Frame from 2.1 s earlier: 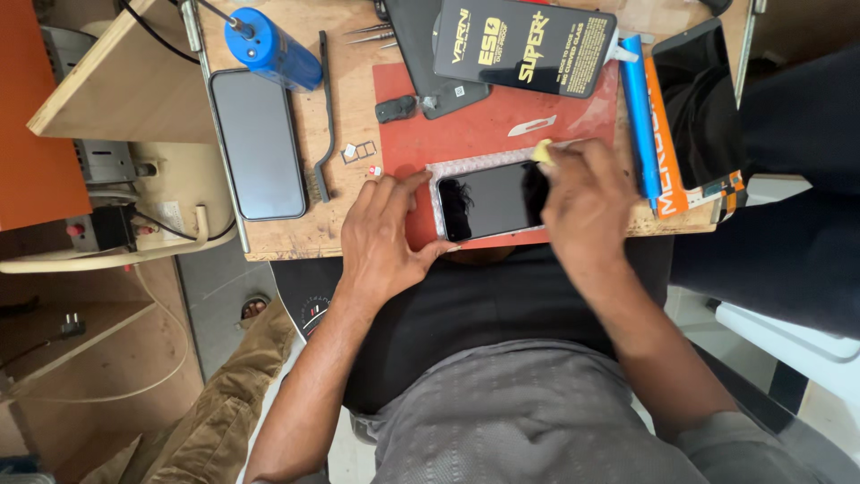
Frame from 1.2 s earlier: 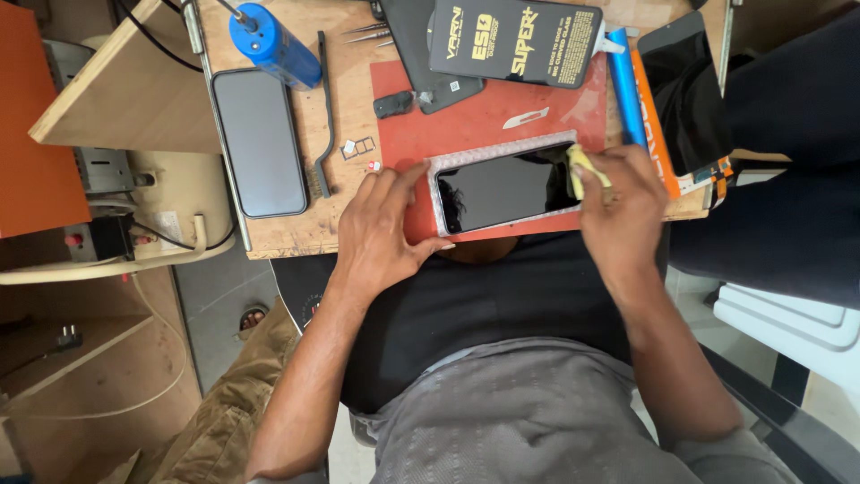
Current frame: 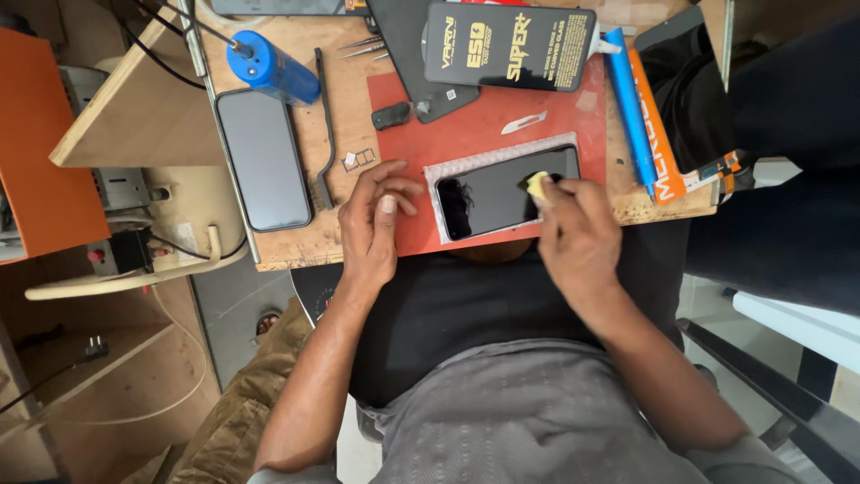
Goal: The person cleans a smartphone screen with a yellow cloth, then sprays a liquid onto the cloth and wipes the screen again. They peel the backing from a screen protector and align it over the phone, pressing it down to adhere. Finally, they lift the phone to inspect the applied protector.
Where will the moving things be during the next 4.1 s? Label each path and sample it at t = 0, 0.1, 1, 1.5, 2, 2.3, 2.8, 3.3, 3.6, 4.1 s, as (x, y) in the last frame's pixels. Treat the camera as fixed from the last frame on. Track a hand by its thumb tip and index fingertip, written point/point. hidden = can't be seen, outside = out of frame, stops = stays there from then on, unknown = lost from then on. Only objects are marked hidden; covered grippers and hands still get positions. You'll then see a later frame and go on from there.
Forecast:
small yellow cloth: (539, 186) (506, 194) (564, 174) (457, 188) (571, 157) (494, 161) (468, 192) (502, 132) (423, 147) (437, 252)
glass screen protector: (509, 47) (509, 47) (509, 47) (503, 60) (503, 54) (506, 35) (465, 63) (206, 203) (194, 230) (208, 237)
black backing sheet with gold lettering: (509, 47) (509, 47) (509, 47) (503, 60) (503, 54) (506, 35) (465, 63) (206, 203) (194, 230) (208, 237)
left hand: (390, 193)/(399, 165) (391, 191)/(401, 164) (441, 82)/outside (450, 108)/outside (449, 87)/(449, 6) (453, 67)/(436, 1) (420, 122)/(373, 76) (285, 236)/(203, 256) (270, 260)/(194, 285) (276, 266)/(199, 290)
right hand: (545, 205)/(545, 181) (516, 212)/(512, 190) (556, 201)/(562, 179) (446, 248)/(436, 220) (570, 201)/(569, 179) (497, 216)/(492, 194) (482, 257)/(475, 244) (513, 176)/(513, 154) (445, 195)/(436, 174) (461, 296)/(440, 276)

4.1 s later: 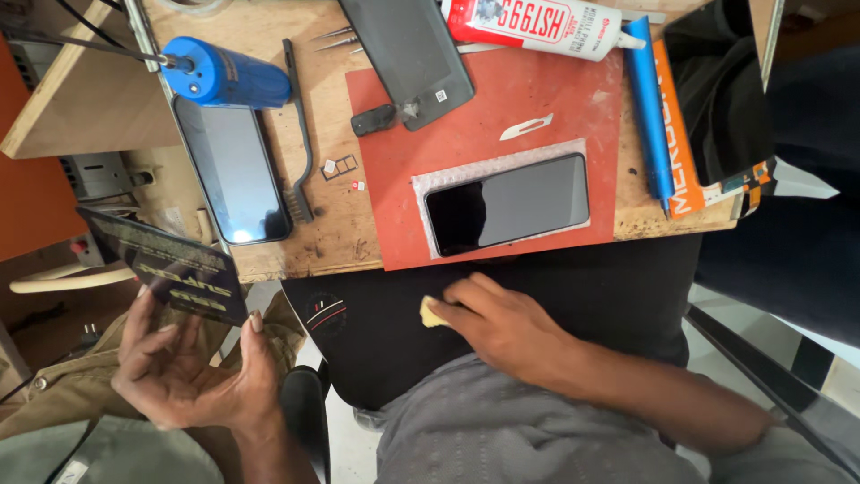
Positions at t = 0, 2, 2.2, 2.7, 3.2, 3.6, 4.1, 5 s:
small yellow cloth: (431, 312) hidden (405, 25) (405, 25) (405, 25) (405, 25) (405, 25) hidden
glass screen protector: (167, 266) (300, 201) (350, 170) (374, 129) (377, 133) (380, 145) (436, 100) (635, 174)
black backing sheet with gold lettering: (167, 266) (300, 201) (350, 170) (374, 129) (377, 133) (372, 149) (369, 132) outside
left hand: (247, 301)/(160, 331) (301, 262)/(240, 259) (342, 233)/(289, 211) (266, 193)/(277, 171) (285, 175)/(295, 174) (274, 178)/(289, 186) (272, 179)/(290, 184) (432, 40)/(415, 8)

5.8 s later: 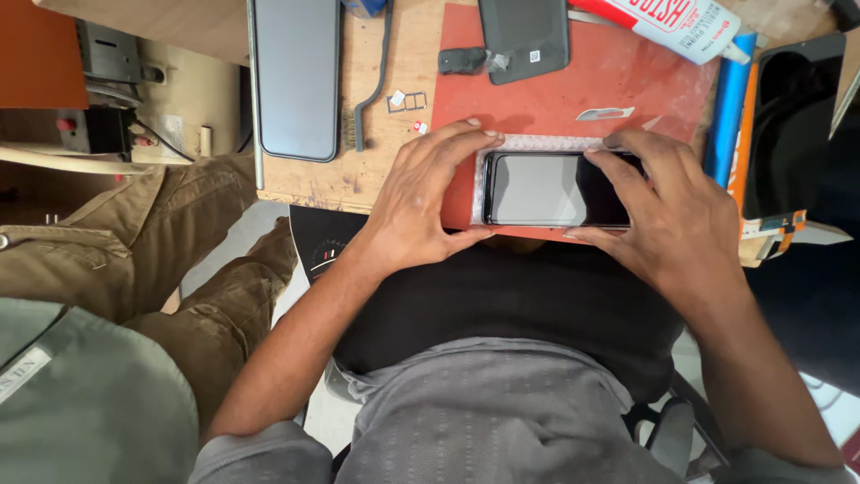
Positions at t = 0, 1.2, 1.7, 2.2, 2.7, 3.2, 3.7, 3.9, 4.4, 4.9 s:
glass screen protector: (571, 188) (568, 185) (564, 185) (560, 184) (558, 185) stops
left hand: (488, 237)/(493, 138) (489, 232)/(494, 142) (488, 231)/(492, 147) (487, 230)/(490, 149) (484, 232)/(488, 153) (483, 233)/(488, 158) stops
right hand: (575, 238)/(597, 154) (574, 231)/(591, 147) (573, 232)/(589, 149) (568, 232)/(583, 145) (564, 230)/(582, 147) stops

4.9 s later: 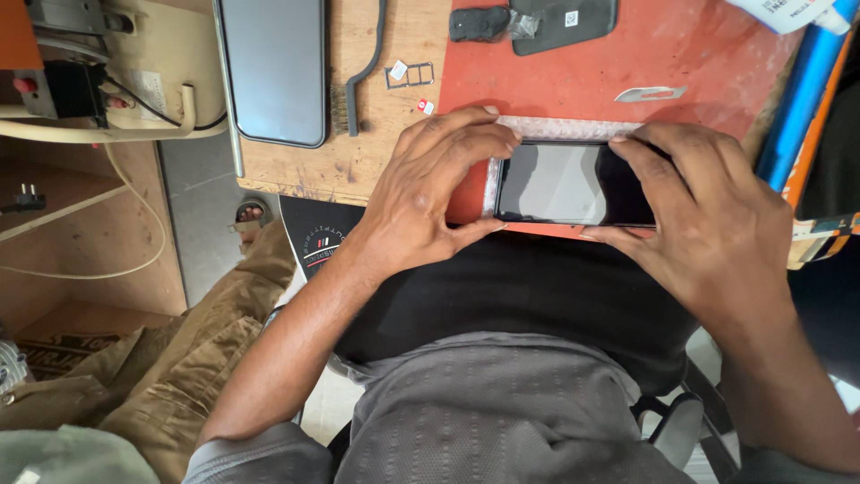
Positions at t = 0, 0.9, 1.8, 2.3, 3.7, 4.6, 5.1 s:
left hand: (498, 230)/(507, 152) (499, 233)/(508, 166) (497, 232)/(505, 163) (498, 229)/(513, 161) (495, 218)/(508, 170) stops
right hand: (586, 233)/(628, 142) (590, 235)/(628, 142) (592, 238)/(627, 144) (598, 240)/(630, 142) (649, 225)/(692, 152) stops

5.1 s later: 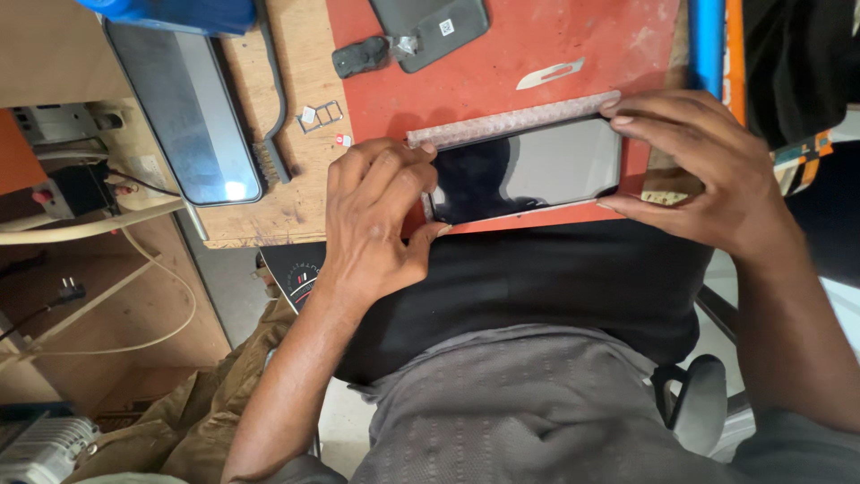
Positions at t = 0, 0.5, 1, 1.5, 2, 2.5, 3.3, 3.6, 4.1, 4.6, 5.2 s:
left hand: (438, 230)/(431, 185) (439, 231)/(429, 188) (438, 226)/(426, 192) (439, 228)/(423, 194) stops
right hand: (602, 201)/(618, 121) (600, 199)/(620, 124) (596, 205)/(615, 129) (596, 204)/(614, 129) (599, 212)/(621, 138) (595, 213)/(618, 136) (598, 210)/(613, 130) (600, 208)/(614, 129) (600, 214)/(619, 139) stops

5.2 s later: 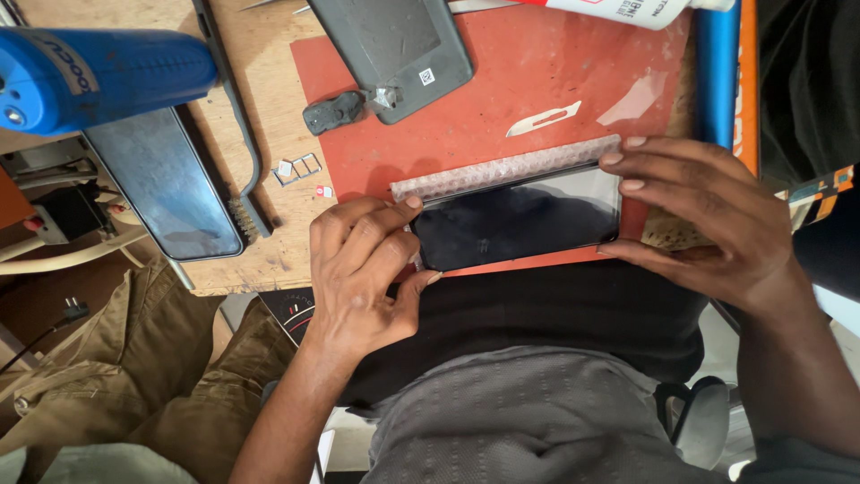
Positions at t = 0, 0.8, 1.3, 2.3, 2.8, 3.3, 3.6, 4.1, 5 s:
left hand: (431, 277)/(411, 252) (432, 273)/(406, 247) (436, 271)/(396, 240) (436, 283)/(402, 251) (436, 281)/(405, 248) stops
right hand: (601, 261)/(624, 184) (608, 248)/(623, 157) (592, 271)/(632, 161) (613, 253)/(655, 167) (615, 240)/(659, 151) (613, 242)/(654, 151) (618, 245)/(660, 152) (631, 249)/(674, 158) (623, 247)/(662, 160)

